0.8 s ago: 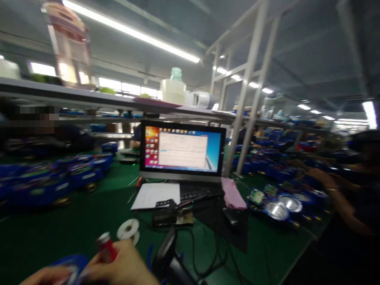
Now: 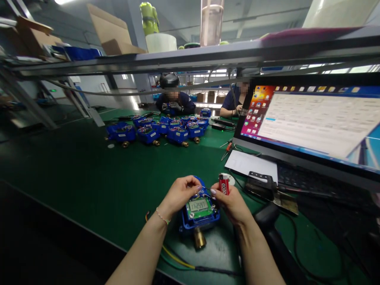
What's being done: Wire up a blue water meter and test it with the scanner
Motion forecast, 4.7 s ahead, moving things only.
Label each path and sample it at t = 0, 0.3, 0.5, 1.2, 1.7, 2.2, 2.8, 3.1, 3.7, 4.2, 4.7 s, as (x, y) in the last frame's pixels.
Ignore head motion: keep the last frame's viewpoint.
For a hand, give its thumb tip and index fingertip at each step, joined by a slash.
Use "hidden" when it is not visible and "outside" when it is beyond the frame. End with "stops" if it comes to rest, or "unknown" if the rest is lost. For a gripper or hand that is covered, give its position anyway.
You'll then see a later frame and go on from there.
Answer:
red lighter: (224, 186) (228, 184) (215, 188) (218, 204) (220, 211) (214, 208) (215, 212) (215, 213) (214, 209) stops
blue water meter with open display: (198, 209) (196, 210) (193, 209) (191, 210) (188, 216) stops
left hand: (204, 188)/(201, 189) (199, 188)/(196, 188) (196, 188)/(191, 186) (198, 191)/(194, 195) (200, 194)/(196, 197) (201, 196)/(200, 196) stops
right hand: (211, 189)/(211, 192) (220, 178)/(214, 188) (204, 190)/(209, 196) (222, 200)/(208, 210) (225, 193)/(218, 220) (213, 195)/(219, 221) (212, 198)/(218, 219) (211, 198)/(218, 216) (211, 196)/(217, 218) stops

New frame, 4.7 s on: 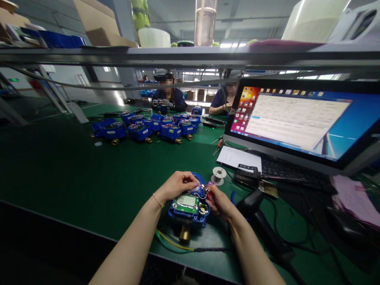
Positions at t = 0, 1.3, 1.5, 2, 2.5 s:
red lighter: (210, 196) (208, 195) (209, 195) (208, 196) (217, 202)
right hand: (206, 184)/(213, 204) (206, 181)/(212, 204) (207, 180)/(212, 204) (206, 181)/(210, 200) (223, 202)/(223, 197)

